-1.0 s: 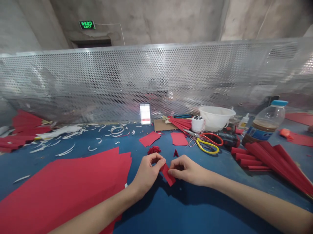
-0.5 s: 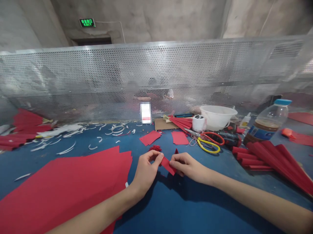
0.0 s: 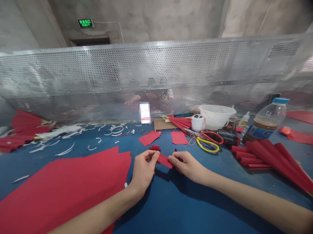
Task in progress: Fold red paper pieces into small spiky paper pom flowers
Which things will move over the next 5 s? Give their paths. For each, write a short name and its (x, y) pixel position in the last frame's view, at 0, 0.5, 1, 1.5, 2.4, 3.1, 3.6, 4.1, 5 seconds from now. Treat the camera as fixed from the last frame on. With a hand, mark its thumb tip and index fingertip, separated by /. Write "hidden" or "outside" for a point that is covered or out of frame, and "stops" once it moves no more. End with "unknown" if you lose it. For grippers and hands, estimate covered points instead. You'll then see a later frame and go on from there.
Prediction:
small red paper piece: (165, 161) (169, 168) (163, 160) (168, 169) (168, 166) (166, 167) (165, 167) (167, 169) (166, 169)
left hand: (160, 151)/(160, 155) (166, 155)/(167, 160) (159, 151)/(161, 156) (169, 160)/(171, 168) (170, 162)/(172, 167) (166, 162)/(168, 167) (166, 158)/(167, 167) (167, 160)/(168, 168) (167, 162)/(169, 166)
right hand: (168, 156)/(177, 168) (169, 161)/(174, 170) (170, 157)/(172, 165) (173, 158)/(176, 165) (170, 157)/(171, 161) (174, 170)/(167, 167) (176, 172)/(170, 169) (169, 164)/(172, 172) (170, 163)/(173, 170)

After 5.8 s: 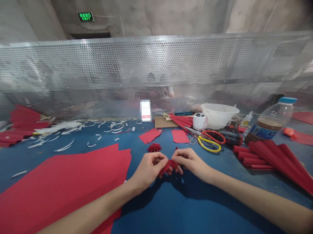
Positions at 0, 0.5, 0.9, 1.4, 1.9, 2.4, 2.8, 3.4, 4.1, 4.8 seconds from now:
left hand: (171, 158)/(171, 165) (171, 157)/(173, 164) (172, 159)/(173, 166) (174, 164)/(174, 171) (173, 162)/(173, 169) (170, 161)/(171, 169) (172, 164)/(172, 168) (170, 162)/(170, 168) (169, 163)/(169, 168) (170, 165)/(170, 170)
right hand: (171, 158)/(174, 167) (171, 157)/(174, 164) (172, 157)/(173, 163) (174, 165)/(176, 166) (175, 162)/(176, 164) (174, 161)/(176, 166) (177, 164)/(178, 165) (173, 166)/(176, 172) (172, 166)/(175, 174) (174, 161)/(177, 167)

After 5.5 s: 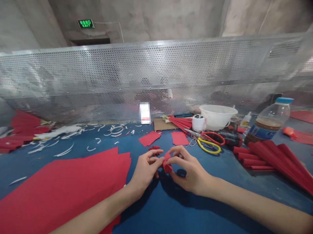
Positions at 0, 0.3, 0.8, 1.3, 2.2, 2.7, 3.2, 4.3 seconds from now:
small red paper piece: (167, 164) (167, 162) (167, 162) (167, 159) (166, 162) (166, 161) (167, 160) (174, 166)
left hand: (165, 157)/(164, 152) (164, 157)/(164, 153) (167, 159)/(168, 161) (168, 160)/(167, 161) (171, 165)/(171, 174) (171, 165)/(169, 174) (171, 164)/(173, 172) (170, 169)/(171, 175)
right hand: (174, 172)/(166, 166) (172, 170)/(168, 168) (169, 172)/(164, 169) (171, 162)/(173, 164) (172, 161)/(173, 164) (171, 161)/(171, 160) (170, 163)/(172, 167) (172, 177)/(176, 180)

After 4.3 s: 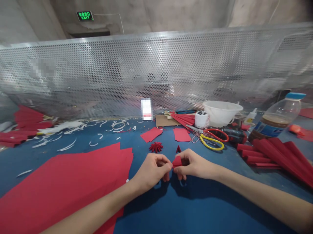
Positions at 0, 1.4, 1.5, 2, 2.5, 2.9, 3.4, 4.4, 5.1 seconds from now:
small red paper piece: (177, 162) (172, 164) (172, 165) (172, 165) (172, 169) (171, 167) (171, 161) (170, 159) (168, 156)
left hand: (172, 165)/(173, 171) (174, 161)/(172, 166) (173, 161)/(171, 167) (174, 166)/(171, 172) (172, 168)/(171, 173) (172, 166)/(171, 172) (172, 161)/(171, 166) (173, 161)/(169, 168) (172, 159)/(169, 163)
right hand: (174, 173)/(178, 176) (173, 162)/(178, 172) (173, 163)/(179, 174) (173, 162)/(179, 173) (175, 167)/(178, 170) (176, 170)/(179, 173) (173, 162)/(177, 168) (172, 160)/(176, 167) (173, 156)/(172, 159)

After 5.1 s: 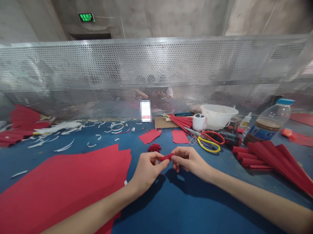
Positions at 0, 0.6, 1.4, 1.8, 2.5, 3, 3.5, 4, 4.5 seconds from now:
small red paper piece: (167, 158) (167, 158) (168, 166) (171, 167) (171, 167) (172, 170) (169, 173) (172, 172) (172, 173)
left hand: (170, 160)/(167, 164) (169, 158)/(167, 153) (172, 158)/(171, 166) (172, 165)/(172, 169) (173, 163)/(172, 171) (172, 166)/(172, 174) (171, 163)/(171, 172) (173, 166)/(173, 173) (173, 167)/(174, 174)
right hand: (171, 158)/(170, 160) (172, 156)/(168, 156) (170, 159)/(169, 157) (170, 159)/(172, 164) (172, 156)/(173, 163) (172, 163)/(174, 169) (173, 167)/(173, 170) (173, 164)/(175, 170) (173, 163)/(177, 171)

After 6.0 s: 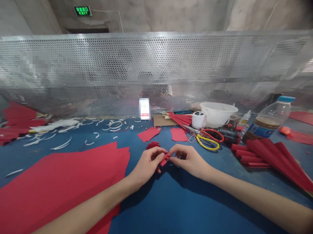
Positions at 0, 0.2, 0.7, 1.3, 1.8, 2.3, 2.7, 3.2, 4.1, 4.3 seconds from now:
left hand: (167, 154)/(169, 154) (166, 155)/(167, 151) (165, 157)/(166, 156) (167, 159)/(167, 158) (167, 158)/(167, 158) (167, 158)/(167, 159) (169, 160)/(167, 159) stops
right hand: (171, 159)/(169, 158) (173, 159)/(170, 157) (174, 162)/(170, 161) (173, 164)/(170, 165) (173, 164)/(169, 165) (171, 166)/(169, 165) (171, 165)/(168, 164) (169, 164)/(169, 164) (169, 160)/(170, 162) (170, 157)/(170, 161)

